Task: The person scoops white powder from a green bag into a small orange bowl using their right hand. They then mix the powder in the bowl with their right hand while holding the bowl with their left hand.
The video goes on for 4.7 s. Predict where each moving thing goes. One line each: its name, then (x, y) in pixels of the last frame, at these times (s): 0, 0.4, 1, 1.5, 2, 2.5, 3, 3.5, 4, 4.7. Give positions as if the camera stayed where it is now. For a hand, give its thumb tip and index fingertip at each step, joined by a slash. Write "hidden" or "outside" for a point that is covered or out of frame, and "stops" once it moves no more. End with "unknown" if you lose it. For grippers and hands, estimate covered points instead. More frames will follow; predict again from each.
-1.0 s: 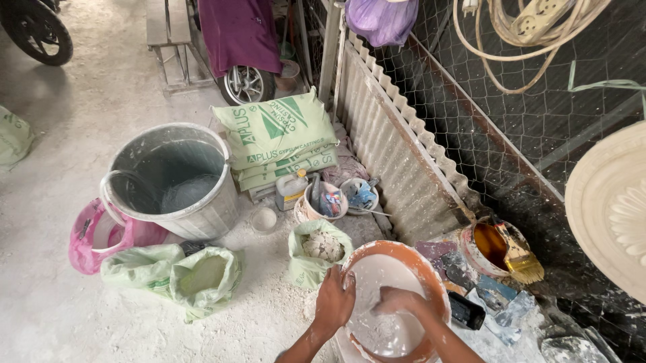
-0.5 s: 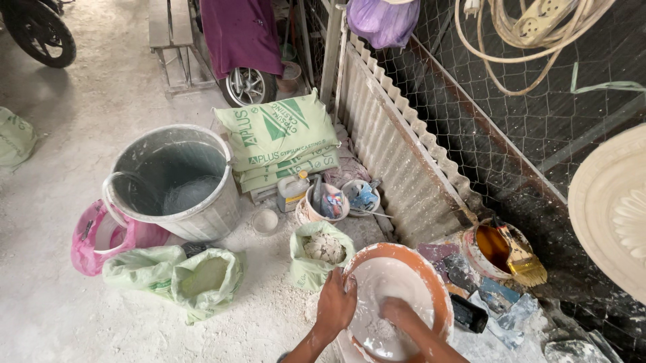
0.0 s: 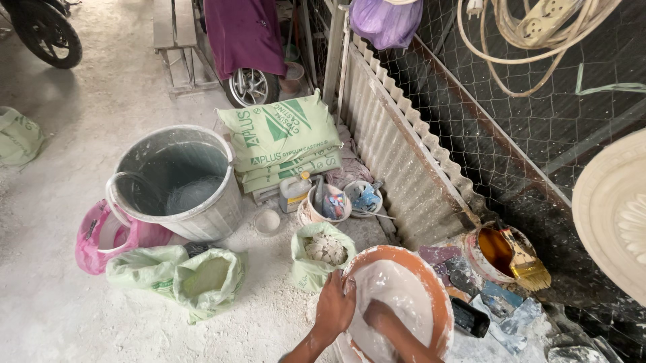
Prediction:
right hand: (362, 312)/(366, 314) (371, 304)/(372, 304) (372, 307)/(372, 305) (362, 320)/(362, 320) (383, 303)/(384, 308) (391, 311)/(394, 315) (357, 310)/(366, 302) (366, 307)/(375, 300) (360, 312)/(369, 305) (378, 311)/(383, 308)

